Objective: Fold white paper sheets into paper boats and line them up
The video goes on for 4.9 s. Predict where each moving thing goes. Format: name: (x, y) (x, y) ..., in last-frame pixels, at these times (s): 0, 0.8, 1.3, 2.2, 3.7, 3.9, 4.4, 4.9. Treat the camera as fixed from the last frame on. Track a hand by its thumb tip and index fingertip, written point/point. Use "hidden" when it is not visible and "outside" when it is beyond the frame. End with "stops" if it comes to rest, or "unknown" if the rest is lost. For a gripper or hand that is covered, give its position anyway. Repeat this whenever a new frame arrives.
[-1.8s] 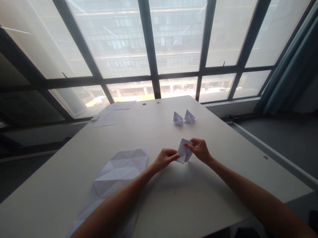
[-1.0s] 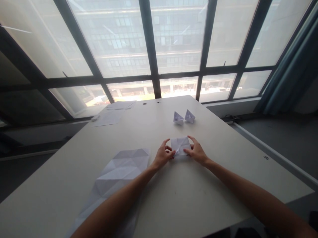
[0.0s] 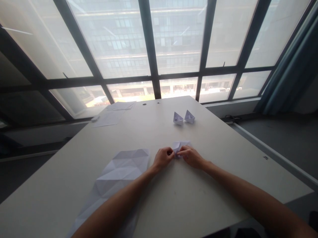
white folded paper boat: (181, 148) (182, 148) (180, 147) (178, 148) (179, 149) (179, 150) (179, 155) (183, 158)
left hand: (174, 153)/(174, 155) (178, 158)/(182, 156) (179, 157)/(182, 159) (179, 162)/(184, 160) (176, 154)/(179, 154) (175, 152)/(176, 155) (172, 149)/(175, 147) (180, 159)/(184, 150)
right hand: (185, 155)/(176, 156) (186, 151)/(181, 153) (182, 155)/(177, 155) (183, 158)/(179, 157) (185, 157)/(182, 155) (184, 152)/(182, 153) (182, 147)/(184, 151) (183, 147)/(185, 148)

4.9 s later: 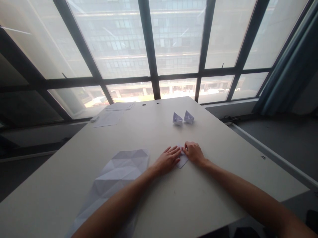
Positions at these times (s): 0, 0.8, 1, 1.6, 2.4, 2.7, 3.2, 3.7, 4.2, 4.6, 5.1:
white folded paper boat: (182, 158) (179, 156) (179, 155) (178, 154) (178, 153) (178, 152) (179, 155) (181, 156) (181, 156) (180, 155) (178, 151)
left hand: (179, 159)/(184, 150) (180, 164)/(180, 149) (178, 162)/(176, 148) (169, 152)/(166, 145) (171, 152)/(173, 152) (169, 150)/(173, 141) (174, 155)/(176, 150) (176, 158)/(178, 153) (176, 158)/(179, 154) (175, 155)/(178, 150) (176, 152)/(175, 145)
right hand: (183, 147)/(185, 148) (178, 159)/(178, 146) (180, 158)/(181, 146) (185, 151)/(184, 144) (185, 151)/(182, 147) (186, 150)/(183, 142) (183, 153)/(180, 147) (183, 151)/(182, 149) (185, 155)/(186, 147) (183, 149)/(185, 152) (183, 146)/(183, 146)

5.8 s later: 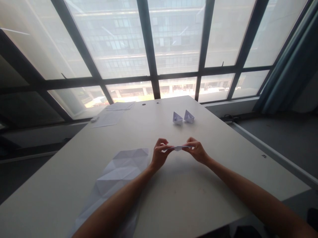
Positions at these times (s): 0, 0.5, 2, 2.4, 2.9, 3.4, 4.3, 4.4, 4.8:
white folded paper boat: (178, 147) (177, 151) (174, 143) (173, 142) (181, 157) (181, 157) (175, 143) stops
left hand: (174, 148)/(174, 147) (172, 146)/(173, 149) (173, 145)/(173, 150) (171, 143)/(172, 147) (178, 152)/(176, 158) (177, 152)/(176, 158) (172, 146)/(173, 148) stops
right hand: (182, 148)/(182, 147) (182, 148)/(183, 150) (179, 152)/(182, 159) (179, 152)/(183, 161) (180, 150)/(184, 155) (193, 136)/(187, 145) (178, 155)/(181, 161) (179, 156)/(181, 161) (181, 151)/(181, 158)

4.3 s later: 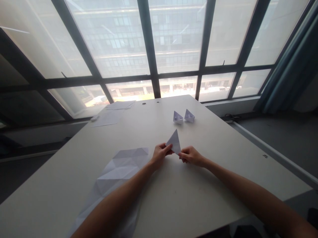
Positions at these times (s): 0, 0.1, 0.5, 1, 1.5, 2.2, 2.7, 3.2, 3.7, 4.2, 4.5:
white folded paper boat: (175, 143) (174, 142) (174, 143) (180, 148) (179, 150) (177, 148) (176, 149) (176, 150) (179, 154) (176, 148) (175, 147)
left hand: (172, 145)/(173, 148) (172, 144)/(172, 146) (171, 144)/(171, 147) (177, 150)/(177, 150) (181, 154)/(177, 150) (171, 144)/(174, 143) (176, 150)/(173, 141) (180, 156)/(180, 154) (182, 155)/(178, 160) (178, 149)/(179, 152) (177, 150)/(178, 151)
right hand: (179, 154)/(181, 160) (179, 155)/(182, 160) (181, 150)/(181, 157) (180, 149)/(180, 152) (179, 151)/(177, 148) (182, 146)/(178, 142) (181, 150)/(178, 146) (181, 148)/(181, 146) (181, 147)/(183, 153) (178, 150)/(181, 154) (178, 153)/(180, 158)

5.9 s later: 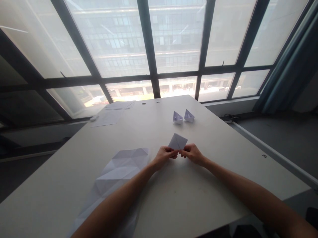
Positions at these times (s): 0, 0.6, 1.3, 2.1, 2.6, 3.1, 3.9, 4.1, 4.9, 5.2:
white folded paper boat: (178, 143) (179, 143) (179, 156) (178, 159) (177, 158) (176, 150) (176, 142) (176, 141) (168, 145) (172, 145)
left hand: (178, 151)/(178, 154) (171, 143)/(172, 148) (180, 152)/(179, 157) (177, 148)/(175, 157) (175, 147)/(172, 156) (169, 142)/(172, 144) (162, 139)/(163, 142) (170, 143)/(166, 140) (170, 143)/(171, 142) (177, 149)/(179, 147)
right hand: (179, 151)/(181, 156) (180, 152)/(182, 156) (180, 152)/(183, 157) (180, 149)/(185, 156) (180, 149)/(184, 156) (183, 143)/(185, 151) (191, 136)/(190, 141) (190, 137)/(190, 141) (179, 153)/(178, 154) (177, 153)/(180, 159)

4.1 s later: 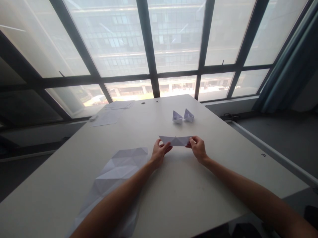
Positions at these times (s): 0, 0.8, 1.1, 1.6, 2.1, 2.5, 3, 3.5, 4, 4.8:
white folded paper boat: (176, 141) (168, 144) (172, 145) (172, 152) (172, 145) (173, 153) (176, 152) (175, 149) (173, 143) (172, 148)
left hand: (169, 142)/(166, 140) (169, 143)/(170, 142) (177, 149)/(178, 147) (169, 142)/(171, 143) (176, 149)/(179, 149) (169, 143)/(171, 144) (170, 143)/(173, 143) (173, 146)/(175, 148) (176, 151)/(179, 152) (169, 144)/(169, 142)
right hand: (189, 137)/(189, 141) (179, 153)/(178, 154) (177, 153)/(179, 158) (175, 156)/(182, 160) (175, 158)/(177, 161) (178, 163)/(180, 165) (182, 162)/(183, 164) (178, 161)/(179, 164) (175, 157)/(177, 161) (177, 161)/(179, 164)

